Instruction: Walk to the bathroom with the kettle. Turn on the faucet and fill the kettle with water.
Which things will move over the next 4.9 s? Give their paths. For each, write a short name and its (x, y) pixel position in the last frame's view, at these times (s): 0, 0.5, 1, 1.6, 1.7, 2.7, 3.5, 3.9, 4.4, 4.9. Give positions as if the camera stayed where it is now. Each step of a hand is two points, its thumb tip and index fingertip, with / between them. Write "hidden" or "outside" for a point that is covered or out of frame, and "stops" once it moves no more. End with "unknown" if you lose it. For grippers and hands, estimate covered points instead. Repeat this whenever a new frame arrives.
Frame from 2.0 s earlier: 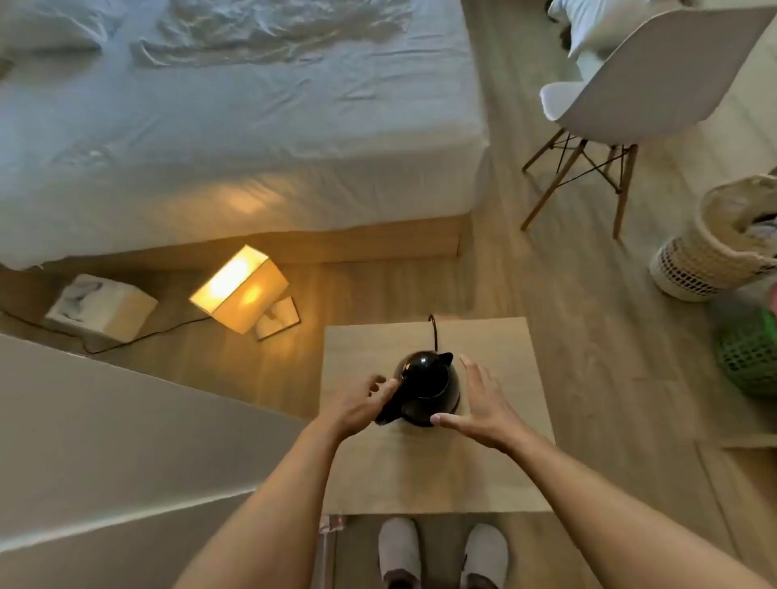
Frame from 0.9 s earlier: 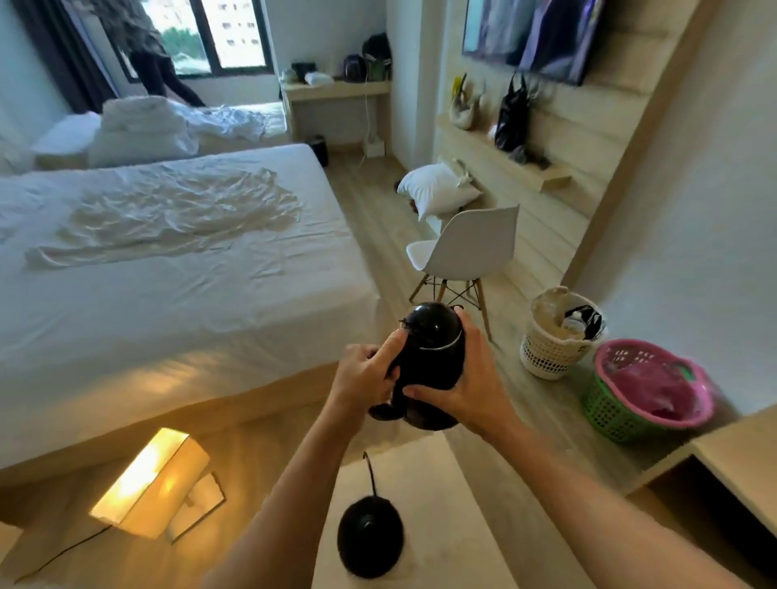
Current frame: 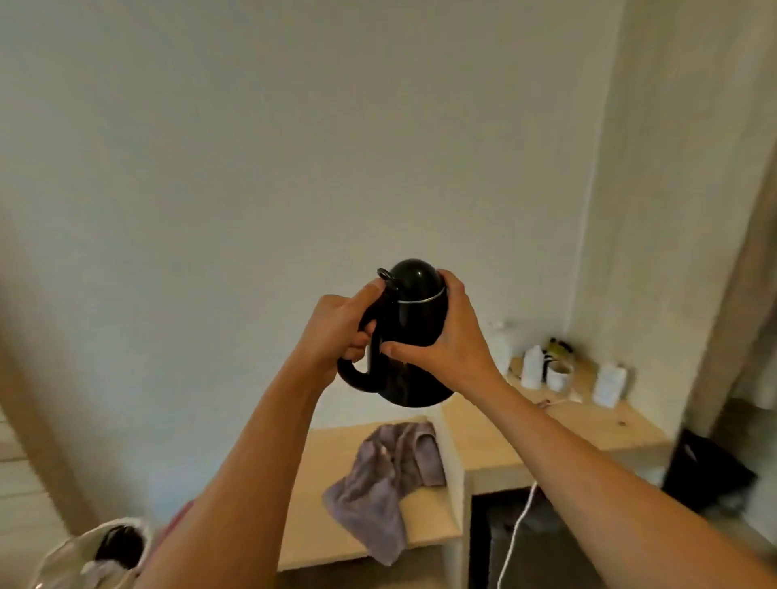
black electric kettle: (409, 334) outside hidden hidden hidden hidden hidden hidden hidden hidden
left hand: (381, 281)/(377, 325) outside/(743, 326) unknown
right hand: (382, 348)/(426, 272) (744, 362)/outside unknown

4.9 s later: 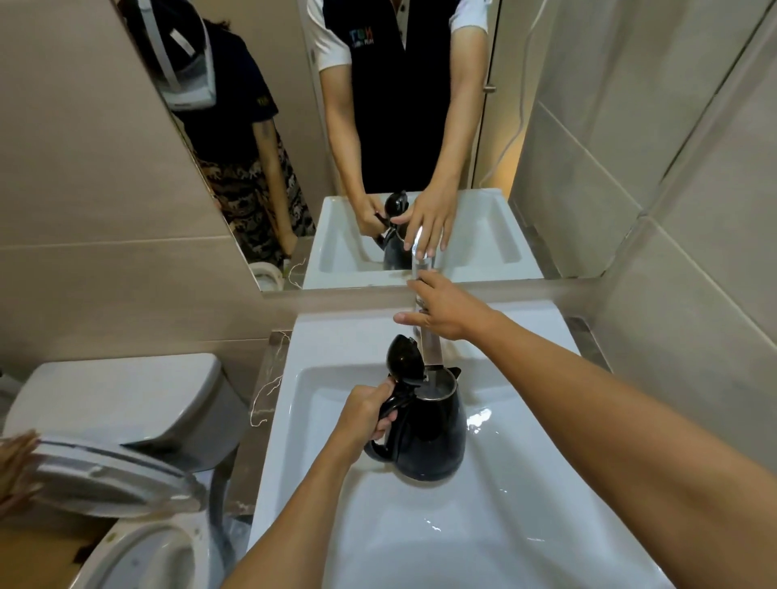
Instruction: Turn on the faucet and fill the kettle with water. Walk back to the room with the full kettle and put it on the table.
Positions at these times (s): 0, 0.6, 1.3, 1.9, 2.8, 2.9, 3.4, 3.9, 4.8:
black electric kettle: (427, 424) (426, 419) (429, 422) (428, 443) (296, 391) (229, 368) hidden hidden hidden
left hand: (394, 377)/(392, 413) (398, 373)/(393, 409) (398, 377)/(396, 413) (393, 386)/(390, 434) (237, 341)/(230, 409) (132, 313)/(133, 397) unknown
right hand: (398, 316)/(413, 278) (399, 317)/(414, 276) (405, 329)/(418, 280) (428, 440)/(452, 377) (248, 410)/(298, 299) (162, 389)/(223, 255) unknown

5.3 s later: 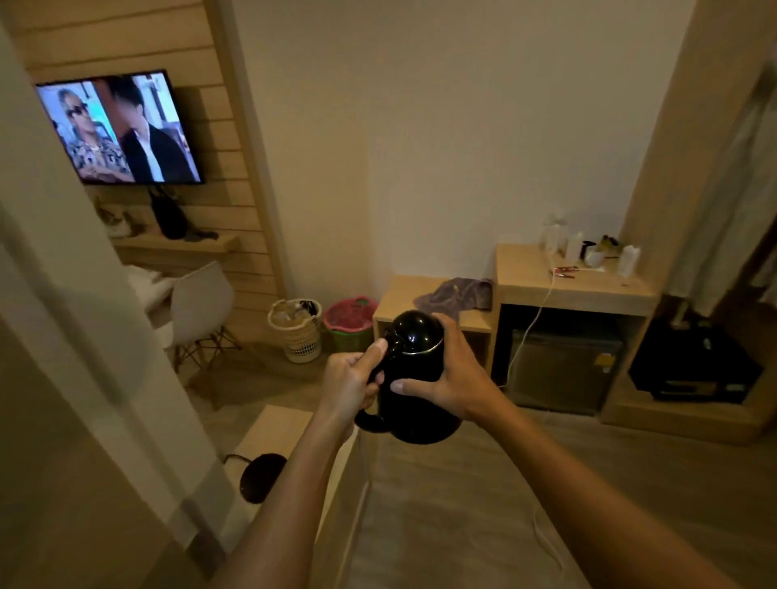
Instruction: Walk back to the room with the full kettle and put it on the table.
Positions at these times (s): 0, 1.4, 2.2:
black electric kettle: (416, 378) (252, 431) (255, 448)
left hand: (382, 340)/(381, 380) (239, 432)/(247, 442) (247, 452)/(255, 462)
right hand: (391, 385)/(421, 316) (256, 444)/(239, 419) (263, 466)/(249, 437)

